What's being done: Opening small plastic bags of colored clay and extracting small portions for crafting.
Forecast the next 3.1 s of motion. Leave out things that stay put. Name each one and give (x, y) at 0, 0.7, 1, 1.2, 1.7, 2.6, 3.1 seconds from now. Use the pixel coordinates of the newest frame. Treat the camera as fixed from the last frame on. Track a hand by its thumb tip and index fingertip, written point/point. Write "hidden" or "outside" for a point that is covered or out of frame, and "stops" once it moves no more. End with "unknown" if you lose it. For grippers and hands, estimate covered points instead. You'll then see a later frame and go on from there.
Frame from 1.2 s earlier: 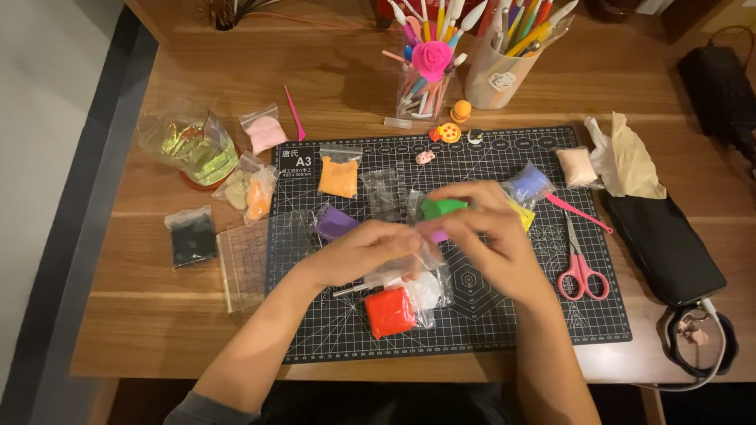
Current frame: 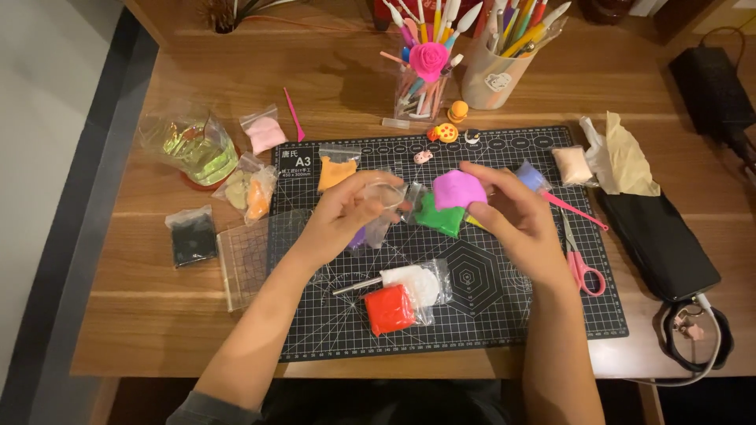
magenta clay lump: (458, 190) (461, 202) (473, 221) hidden hidden (459, 198) (437, 201)
small clear plastic bag: (380, 210) (405, 236) (403, 236) (408, 246) (427, 239) (405, 214) (395, 207)
left hand: (383, 202)/(406, 178) (413, 236)/(431, 217) (402, 218)/(432, 218) (406, 229)/(441, 232) (442, 264)/(449, 225) (431, 234)/(415, 188) (428, 227)/(402, 185)
right hand: (468, 207)/(464, 168) (460, 212)/(444, 186) (488, 176)/(476, 219) (510, 167)/(506, 230) (535, 162)/(515, 223) (461, 202)/(471, 166) (434, 208)/(454, 186)

